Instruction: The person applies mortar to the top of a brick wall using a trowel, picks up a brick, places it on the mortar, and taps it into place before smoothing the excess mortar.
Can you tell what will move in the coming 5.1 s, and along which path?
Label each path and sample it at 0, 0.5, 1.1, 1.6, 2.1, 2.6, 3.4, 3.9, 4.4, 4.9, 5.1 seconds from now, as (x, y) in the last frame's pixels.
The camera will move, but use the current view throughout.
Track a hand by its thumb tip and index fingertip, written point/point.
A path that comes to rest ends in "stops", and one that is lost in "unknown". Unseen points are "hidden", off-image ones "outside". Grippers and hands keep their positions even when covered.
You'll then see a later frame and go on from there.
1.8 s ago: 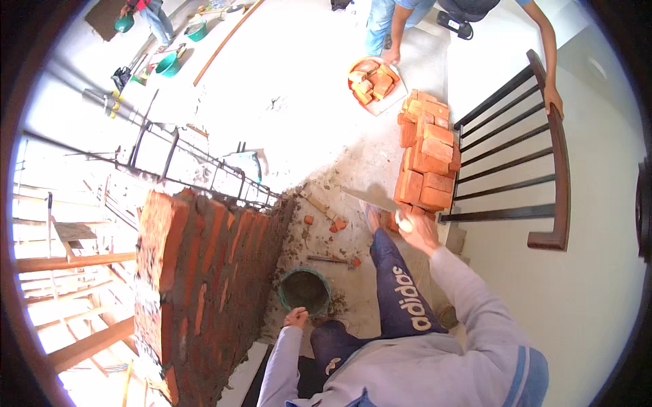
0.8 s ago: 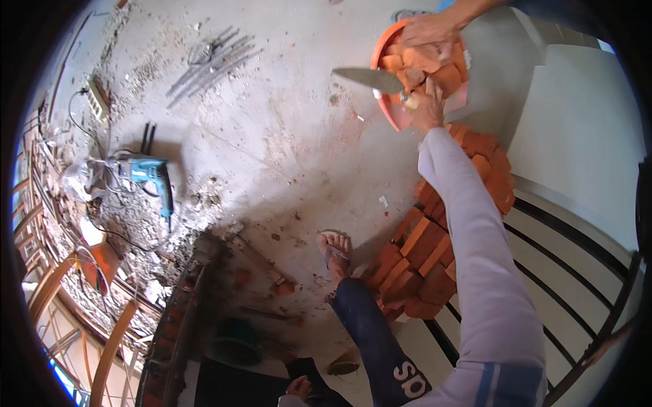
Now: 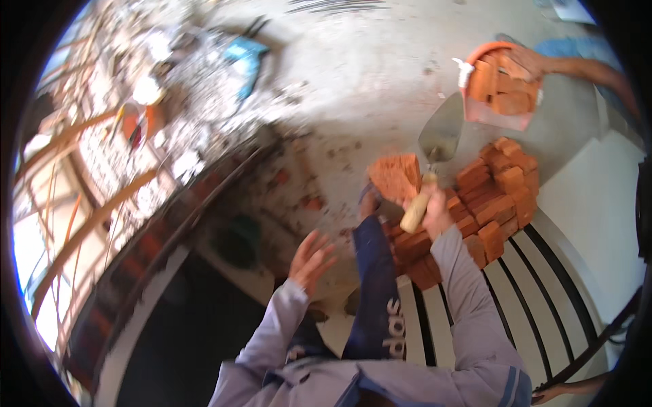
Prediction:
wooden-handled trowel: (436, 153) outside hidden (98, 390) (95, 394) (92, 392) (74, 367) (72, 358) stops
half brick: (394, 177) outside outside (118, 388) (99, 345) (100, 341) (100, 339) (99, 329) (101, 341) stops
left hand: (318, 257)/(315, 234) outside/(223, 393) (143, 400)/(132, 388) (121, 384)/(118, 374) (103, 345)/(103, 338) (103, 340)/(107, 336) (103, 338)/(106, 331) (104, 328)/(107, 324) (103, 339)/(106, 334) stops
right hand: (421, 182)/(411, 177) outside/(247, 397) outside (123, 393)/(117, 391) (118, 393)/(120, 395) (114, 393)/(115, 393) (89, 364)/(85, 355) (87, 357)/(84, 347) stops

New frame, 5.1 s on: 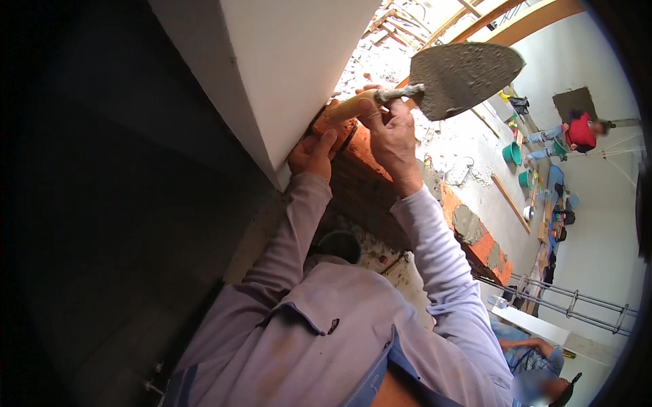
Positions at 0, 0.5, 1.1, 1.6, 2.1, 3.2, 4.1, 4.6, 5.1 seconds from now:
wooden-handled trowel: (428, 89) (432, 94) (349, 198) (361, 197) (377, 254) (353, 301) (332, 282) (324, 292) (362, 273)
green mortar bucket: (338, 247) (338, 247) (338, 247) (338, 247) (338, 247) (335, 284) (310, 324) (316, 303) (318, 258)
left hand: (332, 130)/(324, 133) (332, 131)/(321, 131) (295, 229)/(291, 230) (289, 233)/(286, 233) (292, 237)/(290, 234) (328, 268)/(314, 264) (296, 303)/(277, 309) (292, 280)/(273, 292) (264, 257)/(263, 278)
right hand: (362, 99)/(363, 89) (358, 106)/(360, 95) (354, 225)/(363, 221) (357, 226)/(366, 224) (371, 279)/(378, 277) (351, 322)/(355, 317) (349, 302)/(348, 293) (346, 309)/(352, 305) (400, 282)/(387, 284)

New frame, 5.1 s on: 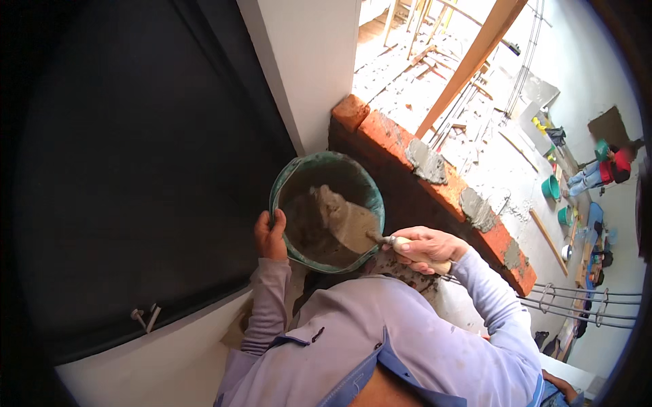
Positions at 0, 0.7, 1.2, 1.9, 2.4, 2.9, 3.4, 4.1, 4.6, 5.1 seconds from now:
wooden-handled trowel: (365, 233) (416, 141) (403, 109) (387, 89) (395, 113) (410, 105) (380, 86) (375, 83) (411, 130) (351, 159)
green mortar bucket: (326, 212) (321, 217) (312, 212) (316, 208) (318, 190) (322, 191) (317, 204) (322, 211) (321, 228) (294, 258)
left hand: (282, 208)/(277, 228) (299, 208)/(292, 218) (292, 210)/(281, 219) (276, 218)/(271, 230) (277, 199)/(270, 216) (279, 202)/(270, 223) (286, 216)/(280, 235) (296, 218)/(290, 238) (303, 232)/(292, 235) (283, 268)/(269, 260)
right hand: (400, 246)/(389, 252) (411, 184)/(419, 164) (440, 120)/(426, 109) (421, 98)/(409, 90) (423, 134)/(417, 119) (435, 110)/(425, 96) (412, 91)/(398, 81) (408, 83)/(391, 76) (438, 171)/(435, 159) (343, 184)/(352, 174)

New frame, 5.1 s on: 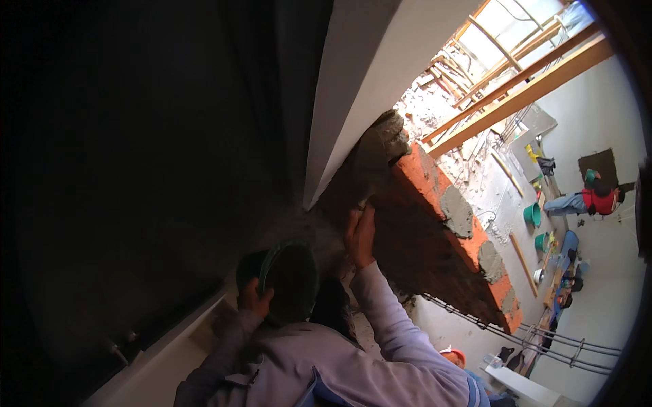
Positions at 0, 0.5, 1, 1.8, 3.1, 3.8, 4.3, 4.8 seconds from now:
wooden-handled trowel: (367, 183) (412, 213) (397, 186) (372, 208) (439, 176) (453, 198) (394, 269) (360, 271)
green mortar bucket: (285, 281) (282, 276) (301, 269) (272, 279) (302, 266) (307, 259) (315, 262) (343, 277)
left hand: (272, 291)/(255, 279) (270, 285)/(258, 271) (290, 279)/(280, 264) (257, 288)/(247, 280) (287, 271)/(278, 264) (293, 259)/(280, 244) (292, 243)/(283, 247) (326, 260)/(306, 268)
right hand: (353, 211)/(365, 201) (403, 254)/(410, 239) (426, 215)/(414, 226) (360, 232)/(371, 226) (460, 229)/(458, 194) (468, 251)/(472, 212) (420, 291)/(417, 270) (381, 282)/(381, 277)

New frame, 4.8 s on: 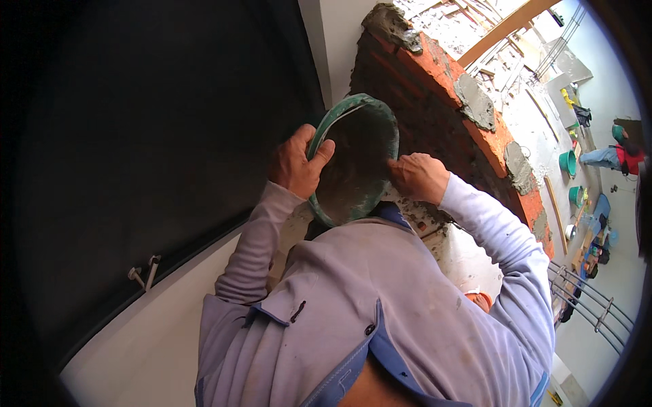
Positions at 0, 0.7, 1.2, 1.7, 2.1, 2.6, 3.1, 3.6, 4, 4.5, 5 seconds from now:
wooden-handled trowel: (377, 168) (367, 182) (441, 95) (426, 49) (428, 91) (381, 145) (411, 128) (456, 50) (457, 48) (467, 80) (473, 80)
green mortar bucket: (351, 161) (324, 153) (308, 165) (304, 158) (302, 161) (328, 155) (322, 143) (320, 170) (320, 174) (318, 188) (331, 176)
left hand: (332, 142)/(312, 151) (285, 156)/(277, 172) (282, 162)/(273, 173) (280, 153)/(271, 163) (282, 155)/(269, 165) (302, 132)/(287, 143) (277, 134)/(267, 147) (278, 174)/(270, 189) (277, 181)/(270, 193) (278, 196)/(269, 201) (292, 181)/(278, 195)
right hand: (399, 181)/(399, 176) (412, 205)/(404, 194) (462, 129)/(465, 123) (450, 97)/(455, 77) (444, 124)/(446, 118) (395, 184)/(394, 169) (449, 168)/(451, 154) (483, 52)/(475, 59) (477, 49)/(475, 63) (487, 75)/(483, 94) (494, 76)/(488, 92)

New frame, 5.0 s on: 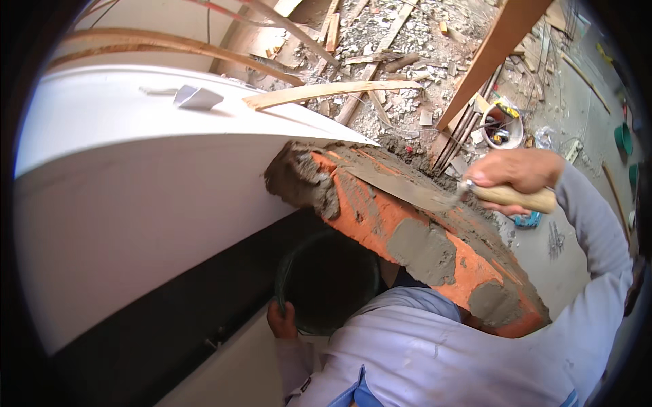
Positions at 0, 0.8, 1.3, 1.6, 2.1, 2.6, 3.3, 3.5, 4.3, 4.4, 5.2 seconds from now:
wooden-handled trowel: (438, 199) (367, 273) (344, 292) (336, 302) (387, 274) (312, 269) (329, 199) (349, 228) (406, 265) (389, 237) (420, 267)
green mortar bucket: (327, 282) (313, 302) (309, 319) (310, 299) (310, 270) (313, 267) (309, 265) (309, 263) (307, 267) (307, 265) (306, 277)
left hand: (289, 301)/(286, 305) (289, 284)/(281, 285) (292, 303)/(281, 301) (290, 280)/(283, 280) (284, 255)/(279, 261) (291, 254)/(288, 259) (290, 252)/(286, 256) (290, 253)/(288, 255) (289, 256)/(285, 259) (289, 257)/(285, 259) (279, 268)/(278, 267)
right hand: (473, 181)/(466, 205) (383, 304)/(386, 299) (361, 313)/(362, 309) (354, 321)/(366, 322) (400, 326)/(412, 304) (338, 293)/(331, 291) (351, 207)/(334, 215) (369, 244)/(351, 245) (403, 291)/(424, 287) (394, 270)/(409, 271) (410, 291)/(421, 291)

